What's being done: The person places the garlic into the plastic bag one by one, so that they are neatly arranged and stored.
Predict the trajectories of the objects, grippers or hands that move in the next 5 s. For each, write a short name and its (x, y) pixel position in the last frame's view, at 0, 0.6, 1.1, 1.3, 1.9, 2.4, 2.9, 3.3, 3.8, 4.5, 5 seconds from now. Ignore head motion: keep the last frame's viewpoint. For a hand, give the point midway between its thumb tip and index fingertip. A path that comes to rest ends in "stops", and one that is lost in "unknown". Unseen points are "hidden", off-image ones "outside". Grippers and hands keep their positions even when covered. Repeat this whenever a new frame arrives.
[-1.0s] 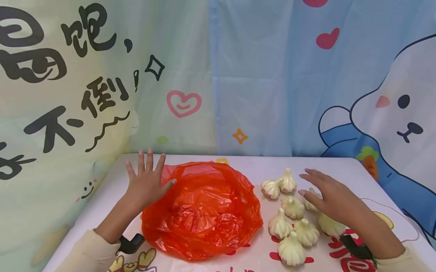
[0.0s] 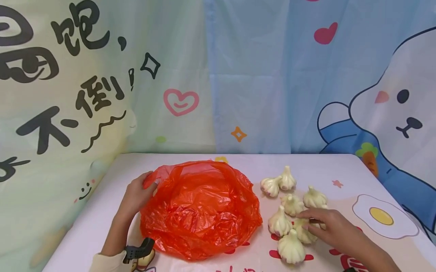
white garlic bulb: (305, 231) (307, 228) (313, 220) (305, 214) (275, 199) (246, 197) (228, 194) (213, 194) (205, 187) (199, 181) (198, 181)
right hand: (301, 221) (304, 216) (314, 207) (310, 201) (285, 186) (252, 184) (234, 183) (217, 181) (211, 173) (208, 167) (207, 169)

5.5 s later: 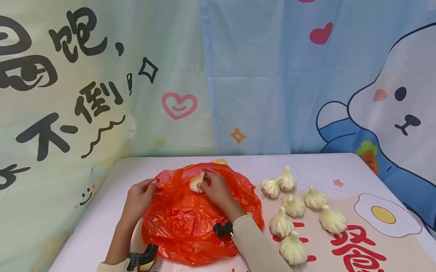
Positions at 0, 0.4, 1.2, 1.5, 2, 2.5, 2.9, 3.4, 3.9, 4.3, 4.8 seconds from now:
white garlic bulb: (293, 249) (293, 249) (293, 249) (293, 249) (293, 249) (293, 249) (293, 249) (293, 250) (293, 250) (291, 242) (278, 222)
right hand: (206, 175) (208, 172) (207, 174) (216, 180) (244, 188) (271, 205) (291, 217) (291, 229) (291, 232) (292, 225) (284, 204)

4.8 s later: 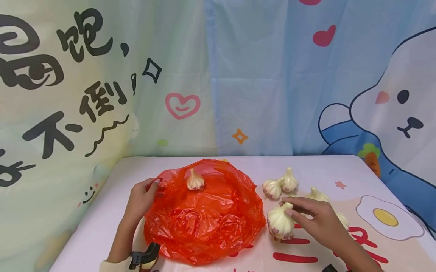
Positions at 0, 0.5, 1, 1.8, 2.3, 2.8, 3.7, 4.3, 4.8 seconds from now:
white garlic bulb: (281, 222) (261, 203) (239, 189) (214, 184) (210, 187) (213, 185) stops
right hand: (287, 205) (268, 188) (246, 175) (220, 170) (215, 174) (218, 174) (220, 171) (218, 168) (220, 176)

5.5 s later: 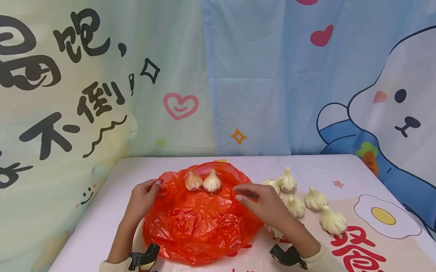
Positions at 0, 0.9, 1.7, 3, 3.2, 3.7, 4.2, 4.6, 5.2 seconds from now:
purple-streaked garlic bulb: (276, 230) (276, 230) (279, 229) (274, 219) (271, 216) (252, 211) (240, 196) (231, 191) (227, 187)
right hand: (240, 192) (281, 195) (277, 211) (276, 201) (274, 199) (257, 195) (245, 182) (235, 177) (229, 173)

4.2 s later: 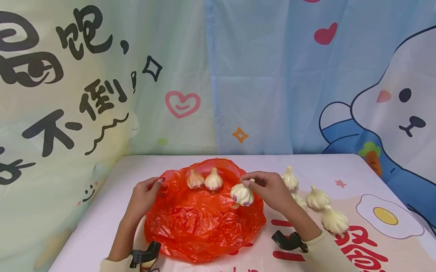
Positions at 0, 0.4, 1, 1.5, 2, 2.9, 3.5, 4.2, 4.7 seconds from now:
purple-streaked garlic bulb: (243, 194) (233, 189) (229, 185) (228, 184) stops
right hand: (247, 180) (237, 176) (231, 172) (231, 172) (232, 171) (232, 170) (233, 164) (253, 168) (277, 177)

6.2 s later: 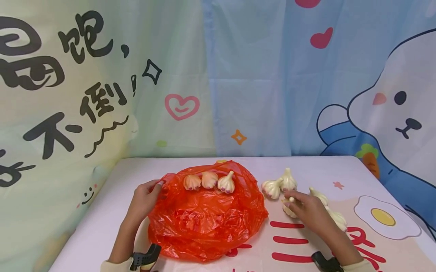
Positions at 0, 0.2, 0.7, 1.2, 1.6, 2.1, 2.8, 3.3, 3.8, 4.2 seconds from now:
white garlic bulb: (292, 208) (292, 207) (291, 209) (286, 206) (280, 201) (275, 197) (260, 188) (252, 186) (238, 185) (230, 188)
right hand: (287, 197) (288, 198) (288, 197) (284, 195) (279, 190) (274, 185) (262, 176) (254, 174) (240, 174) (232, 177)

